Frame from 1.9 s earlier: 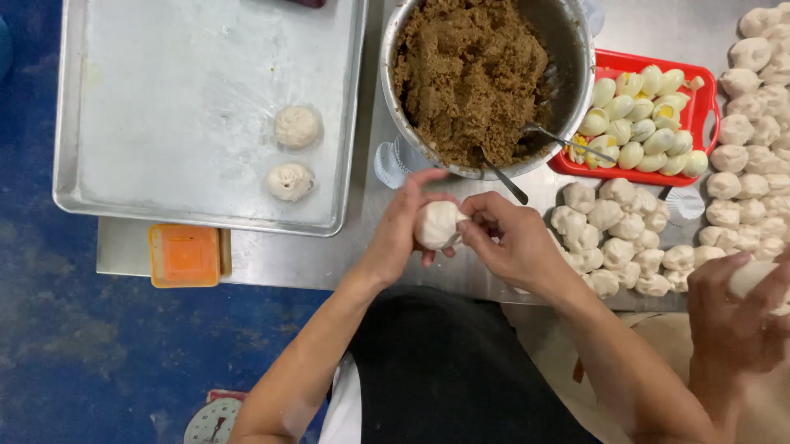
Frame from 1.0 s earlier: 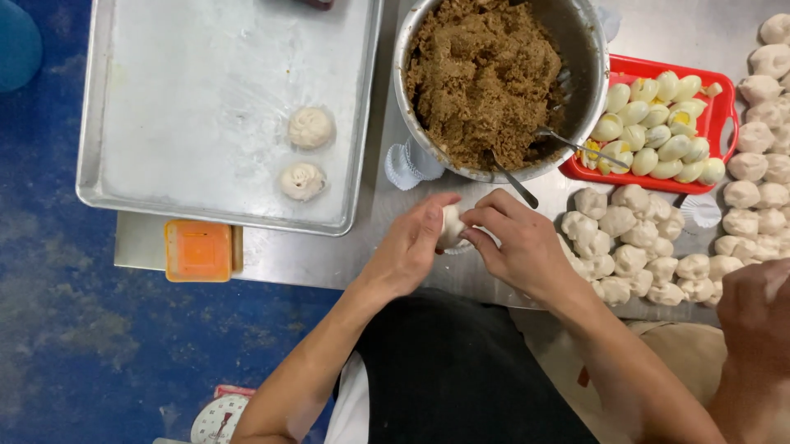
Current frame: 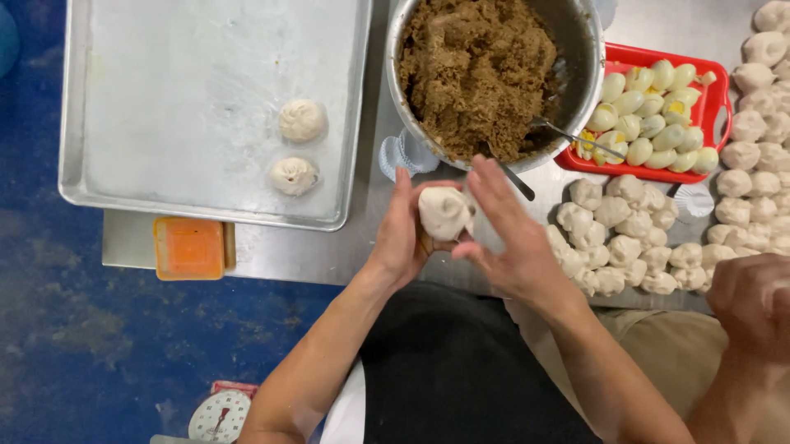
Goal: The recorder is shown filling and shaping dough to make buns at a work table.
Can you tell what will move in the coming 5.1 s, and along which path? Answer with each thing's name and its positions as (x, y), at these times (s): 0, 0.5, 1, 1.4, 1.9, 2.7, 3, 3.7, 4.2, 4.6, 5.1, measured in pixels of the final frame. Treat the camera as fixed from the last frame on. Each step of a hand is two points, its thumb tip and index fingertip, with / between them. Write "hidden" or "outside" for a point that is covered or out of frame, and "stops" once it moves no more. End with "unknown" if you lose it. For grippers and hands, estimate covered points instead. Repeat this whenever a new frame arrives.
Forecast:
pleated white bun: (444, 212) (439, 222) (435, 225) (437, 218) (438, 233) (491, 226) (465, 227) (394, 234) (343, 77) (312, 64) (312, 64)
stack of white paper liners: (395, 158) (395, 158) (395, 158) (395, 158) (395, 158) (421, 229) (395, 223) (406, 217) stops
single white paper liner: hidden hidden hidden hidden hidden hidden hidden (382, 235) (344, 86) (313, 63) (313, 63)
left hand: (395, 171)/(458, 187) (402, 190)/(458, 209) (407, 193)/(456, 205) (393, 176)/(449, 197) (413, 199)/(437, 201) (377, 215)/(395, 214) (361, 224)/(377, 220) (348, 207)/(376, 191) (325, 178)/(317, 171) (329, 179)/(325, 157) (332, 184)/(318, 158)
right hand: (451, 249)/(470, 176) (460, 247)/(444, 223) (456, 245)/(441, 226) (620, 241)/(640, 257) (428, 261)/(431, 201) (482, 238)/(497, 206) (454, 242)/(465, 209) (392, 242)/(382, 220) (318, 100)/(340, 51) (328, 125)/(318, 98) (315, 176)/(311, 173)

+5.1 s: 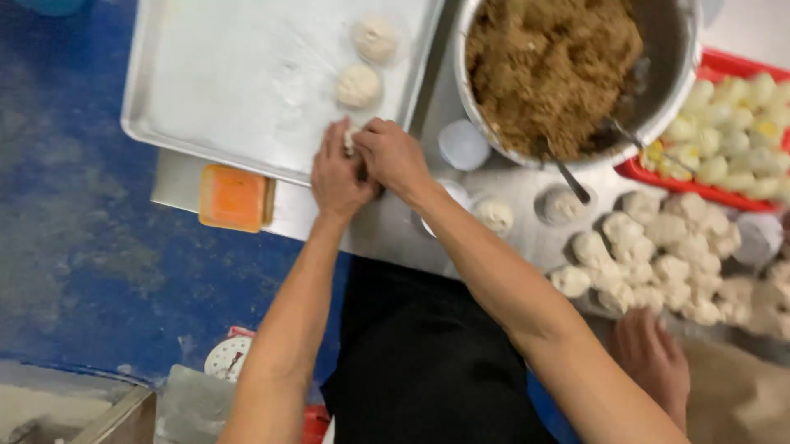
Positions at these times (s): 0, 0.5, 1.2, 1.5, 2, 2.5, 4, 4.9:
pleated bun in paper liner: (494, 217) (494, 217) (344, 137) (218, 116) (226, 122) stops
pleated bun in paper liner: (563, 205) (569, 194) (456, 204) (275, 144) (290, 142) stops
dough piece for a bun: (570, 281) (570, 281) (570, 281) (570, 281) (570, 281) (572, 283) (410, 237) (397, 238)
left hand: (380, 163)/(369, 134) (455, 234)/(469, 213) (338, 147)/(349, 144) (232, 119)/(221, 102) (274, 147)/(276, 133) (329, 166)/(322, 137) (450, 214)/(478, 212) (396, 238)/(412, 225)
right hand: (365, 153)/(361, 149) (559, 202)/(598, 184) (447, 212)/(459, 180) (271, 162)/(254, 114) (447, 234)/(456, 219) (580, 287)/(599, 290) (470, 254)/(479, 250) (429, 214)/(431, 200)

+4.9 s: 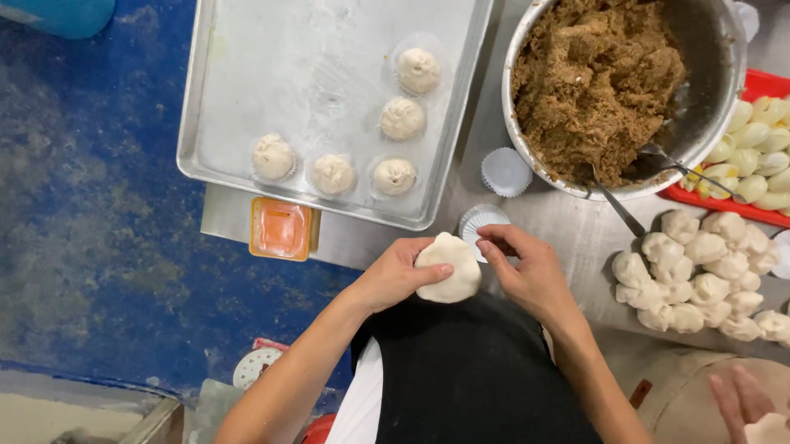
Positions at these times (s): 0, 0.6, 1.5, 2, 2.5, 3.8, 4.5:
dough piece for a bun: (448, 268) (421, 304) (389, 289) (381, 285) (401, 287) (393, 242) (460, 241)
left hand: (451, 270)/(463, 256) (419, 300)/(438, 292) (387, 287)/(408, 277) (379, 282)/(400, 272) (399, 283)/(419, 276) (380, 237)/(398, 223) (450, 236)/(466, 224)
right hand: (482, 246)/(481, 231) (363, 196)/(334, 169) (342, 179)/(336, 174) (410, 142)/(410, 136) (399, 186)/(397, 173) (398, 178)/(404, 172) (604, 195)/(625, 170)

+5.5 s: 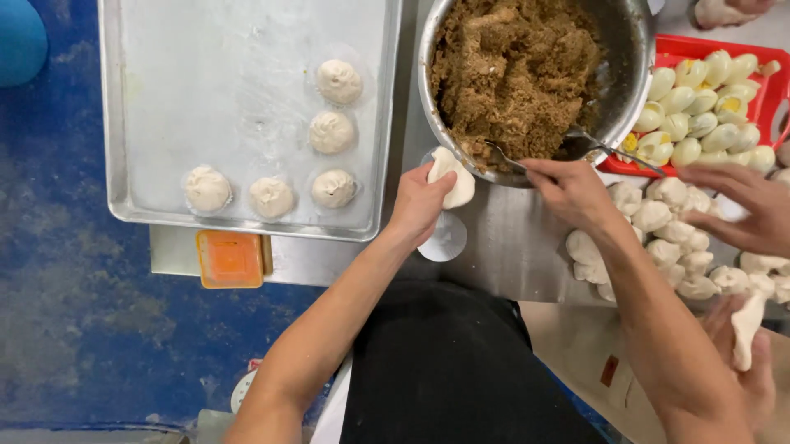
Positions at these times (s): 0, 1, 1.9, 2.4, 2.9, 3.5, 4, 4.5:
dough piece for a bun: (452, 178) (427, 155) (459, 142) (456, 147) (450, 163) (441, 190) (442, 194) (449, 209)
metal spoon: (511, 160) (491, 151) (518, 165) (572, 112) (550, 128) stops
boiled egg half: hidden hidden hidden hidden hidden hidden (679, 148) (633, 190)
left hand: (454, 173)/(462, 165) (428, 147)/(434, 140) (462, 133)/(461, 116) (454, 127)/(459, 118) (446, 151)/(457, 141) (438, 181)/(445, 172) (443, 185)/(449, 176) (452, 201)/(458, 190)
right hand: (533, 178)/(523, 164) (508, 164)/(499, 154) (534, 204)/(537, 177) (588, 152)/(592, 129) (584, 177)/(592, 163) (700, 125)/(705, 117) (663, 150)/(695, 151) (648, 196)/(632, 186)

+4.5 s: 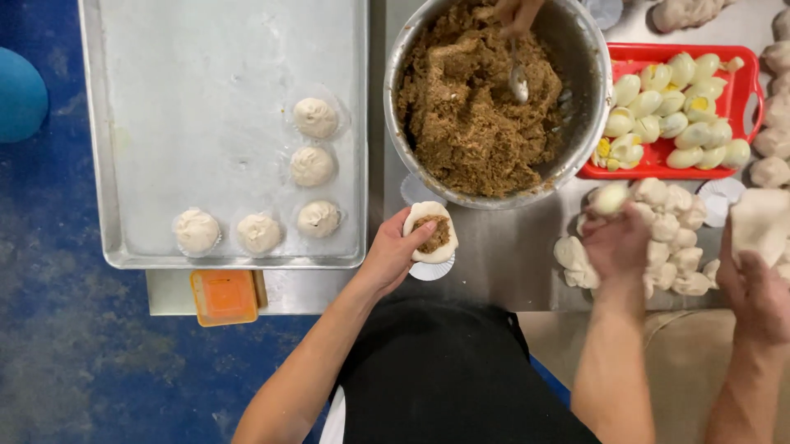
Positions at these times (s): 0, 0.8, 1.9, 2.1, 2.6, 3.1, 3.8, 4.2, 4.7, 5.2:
dough piece for a bun: (431, 232) (440, 250) (473, 243) (474, 250) (438, 251) (444, 247) (448, 232) (457, 244) (464, 252) (468, 257)
boiled egg half: (609, 199) (473, 247) stops
boiled egg wedge: hidden (514, 238) (473, 240) (474, 249) (437, 246) (440, 241) (439, 229) (447, 238) (456, 246) hidden
small boiled egg piece with yolk: hidden (499, 226) (499, 226) (499, 226) (499, 226) (475, 241) (458, 230) (466, 242) (469, 252) hidden
left hand: (433, 224)/(438, 212) (445, 241)/(449, 233) (482, 248)/(486, 228) (480, 261)/(488, 233) (442, 260)/(448, 231) (446, 256)/(452, 226) (450, 245)/(450, 212) (458, 255)/(463, 219) (461, 265)/(479, 233) (459, 257)/(479, 234)
right hand: (628, 200)/(613, 191) (511, 246)/(519, 220) (490, 259)/(489, 247) (490, 256)/(494, 244) (512, 229)/(514, 215) (478, 242)/(487, 233) (476, 253)/(481, 241) (486, 254)/(491, 247) (484, 261)/(493, 238) (479, 264)/(479, 239)

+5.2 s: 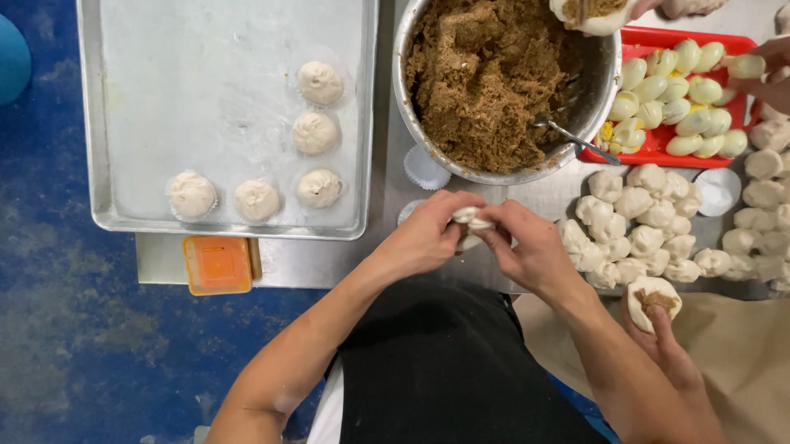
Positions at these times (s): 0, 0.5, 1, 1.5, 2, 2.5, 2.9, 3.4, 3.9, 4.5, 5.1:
dough piece for a bun: (469, 226) (461, 206) (469, 214) (445, 211) (449, 217) (448, 224) (444, 210) (441, 218) (442, 232) (432, 256) (425, 240)
left hand: (460, 226)/(481, 204) (461, 215)/(461, 181) (456, 199)/(450, 167) (429, 222)/(446, 180) (437, 211)/(456, 194) (437, 198)/(470, 205) (393, 169)/(441, 170) (417, 201)/(449, 186) (434, 206)/(443, 197) (439, 196)/(469, 241) (357, 204)/(371, 196)
right hand: (480, 232)/(482, 207) (471, 229)/(472, 216) (467, 231)/(469, 213) (466, 227)/(460, 207) (473, 224)/(487, 204) (467, 237)/(469, 217) (472, 217)/(473, 205) (461, 225)/(466, 209) (452, 241)/(454, 233) (448, 255)/(434, 235) (426, 253)/(424, 226)

